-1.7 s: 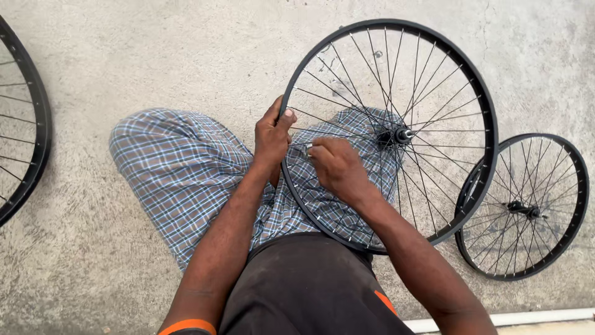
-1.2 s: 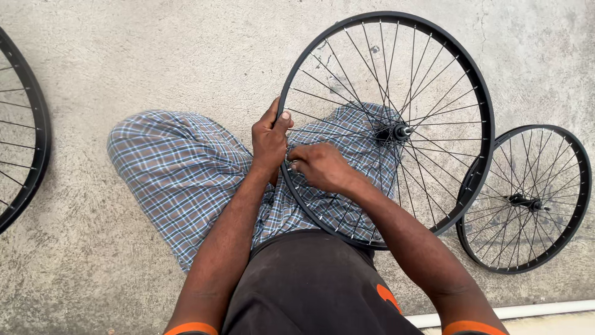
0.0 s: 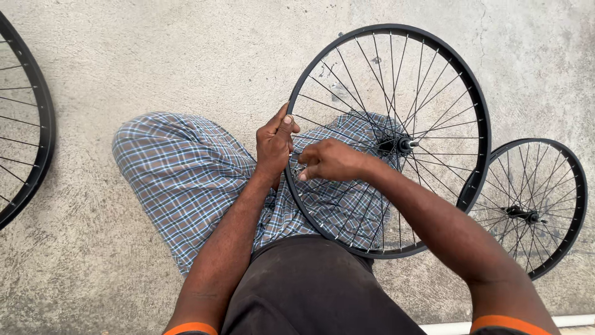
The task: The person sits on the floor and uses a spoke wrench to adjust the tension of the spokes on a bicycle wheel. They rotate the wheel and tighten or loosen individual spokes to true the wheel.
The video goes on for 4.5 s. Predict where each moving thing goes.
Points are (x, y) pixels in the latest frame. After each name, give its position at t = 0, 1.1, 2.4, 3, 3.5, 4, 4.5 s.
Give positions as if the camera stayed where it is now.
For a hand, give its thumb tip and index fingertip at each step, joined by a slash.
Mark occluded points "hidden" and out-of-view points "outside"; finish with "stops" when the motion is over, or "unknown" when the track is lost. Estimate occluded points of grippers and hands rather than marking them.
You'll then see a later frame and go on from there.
round metal spoke wrench: (300, 169) (296, 165) (305, 160) (299, 159) (300, 157) (301, 154) (318, 175)
left hand: (290, 117)/(291, 104) (290, 120)/(291, 104) (299, 125)/(298, 110) (296, 126)/(295, 110) (294, 126)/(292, 111) (296, 123)/(295, 108) (300, 131)/(293, 121)
right hand: (300, 178)/(304, 165) (302, 185)/(308, 169) (306, 168)/(304, 148) (305, 156)/(301, 141) (303, 170)/(301, 146) (304, 165)/(308, 159) (324, 175)/(322, 175)

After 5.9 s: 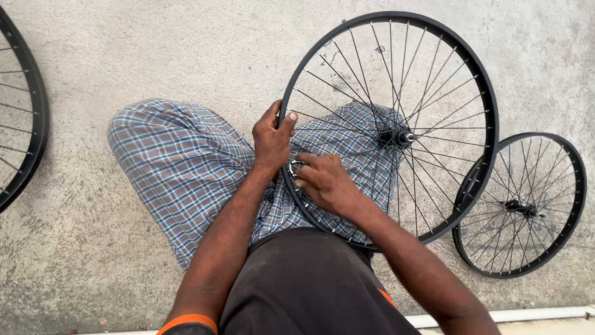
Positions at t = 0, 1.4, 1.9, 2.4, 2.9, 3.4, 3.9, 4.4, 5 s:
round metal spoke wrench: (295, 168) (319, 160) (297, 164) (304, 169) (296, 162) (297, 154) (306, 163) (298, 168) (300, 170)
left hand: (296, 112)/(288, 101) (302, 104)/(288, 81) (295, 114)/(285, 91) (295, 116)/(287, 93) (297, 116)/(289, 94) (297, 107)/(290, 84) stops
right hand: (298, 181)/(301, 173) (324, 162)/(323, 157) (301, 179)/(300, 172) (304, 173)/(306, 167) (304, 165)/(304, 159) (295, 162)/(300, 159) (310, 161)/(306, 160) (302, 166)/(297, 166) (306, 173)/(305, 165)

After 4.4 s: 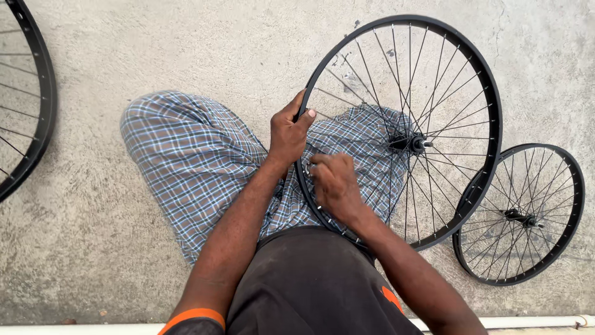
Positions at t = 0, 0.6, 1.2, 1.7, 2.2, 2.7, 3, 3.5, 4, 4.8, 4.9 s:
black spoked bicycle wheel: (400, 136) (403, 139) (404, 135) (408, 135) (407, 137) (405, 135) (409, 136) (407, 137) (409, 137) stops
round metal spoke wrench: (311, 170) (311, 172) (323, 166) (312, 148) (314, 149) (313, 153) (314, 150) (315, 151) (315, 153) (312, 147) (311, 150)
left hand: (313, 111)/(308, 87) (314, 112)/(310, 87) (315, 111)/(308, 90) (310, 109)/(308, 92) (311, 110)/(308, 94) (312, 113)/(309, 95) stops
right hand: (315, 168)/(311, 168) (317, 176)/(315, 167) (323, 170)/(329, 164) (317, 149)/(316, 146) (313, 162)/(317, 141) (312, 166)/(314, 144) (316, 163)/(319, 142) (312, 161)/(313, 138) (315, 176)/(321, 163) (316, 152)/(320, 149) (317, 157)/(315, 144)

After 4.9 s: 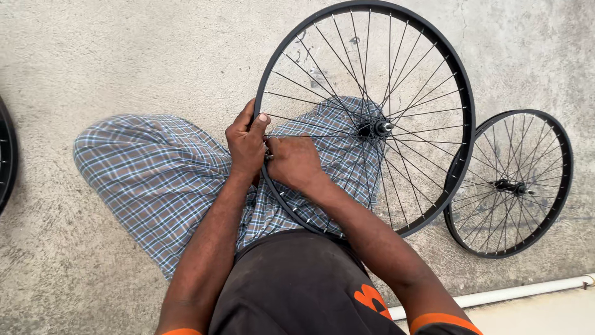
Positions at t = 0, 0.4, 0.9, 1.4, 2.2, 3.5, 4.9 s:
black spoked bicycle wheel: (365, 123) (366, 125) (366, 125) (365, 124) (358, 124) (352, 128) (355, 128)
round metal spoke wrench: (268, 151) (270, 152) (273, 149) (281, 153) (266, 158) stops
right hand: (275, 157)/(272, 144) (268, 157)/(264, 146) (276, 159)/(275, 142) (281, 157)/(284, 147) (271, 163)/(266, 148) (268, 174)/(264, 160) (264, 173)/(265, 157)

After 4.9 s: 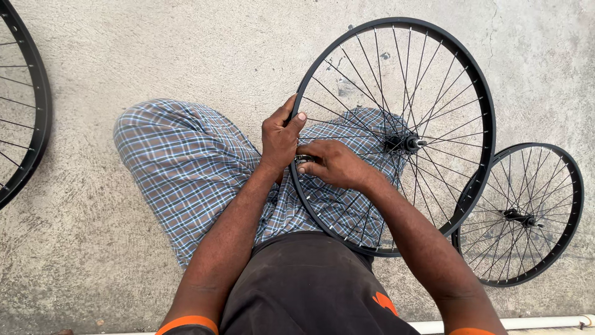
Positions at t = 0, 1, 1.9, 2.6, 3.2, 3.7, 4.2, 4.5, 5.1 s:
round metal spoke wrench: (304, 161) (304, 159) (306, 159) (304, 163) (304, 165) (307, 163) (316, 149) (323, 170) (309, 177)
left hand: (303, 114)/(299, 93) (304, 114)/(300, 93) (305, 114)/(297, 92) (302, 116)/(297, 95) (303, 117)/(297, 96) (304, 118)/(297, 97) (310, 100)/(306, 79) (305, 116)/(299, 93) (307, 119)/(299, 97)
right hand: (299, 171)/(299, 156) (301, 172)/(304, 153) (309, 157)/(305, 150) (306, 180)/(305, 159) (313, 175)/(313, 165) (306, 177)/(313, 162) (315, 154)/(323, 149) (328, 171)/(327, 168) (306, 189)/(305, 168)

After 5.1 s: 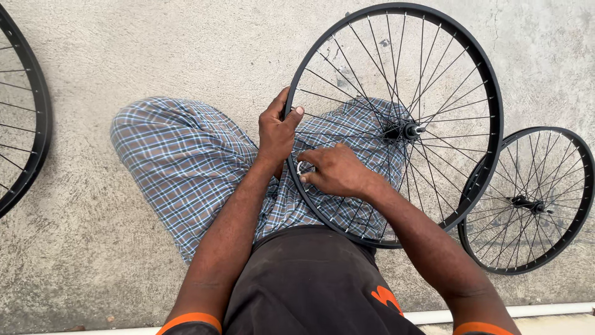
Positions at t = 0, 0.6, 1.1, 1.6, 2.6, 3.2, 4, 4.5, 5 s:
round metal spoke wrench: (305, 168) (305, 162) (304, 156) (302, 145) (293, 144) (298, 146) stops
right hand: (302, 181)/(301, 159) (304, 168)/(309, 172) (307, 160)/(308, 152) (307, 149)/(305, 144) (300, 150)/(303, 145) (300, 157)/(303, 136) (301, 159)/(309, 147) (308, 147)/(306, 144) (303, 159)/(304, 149)

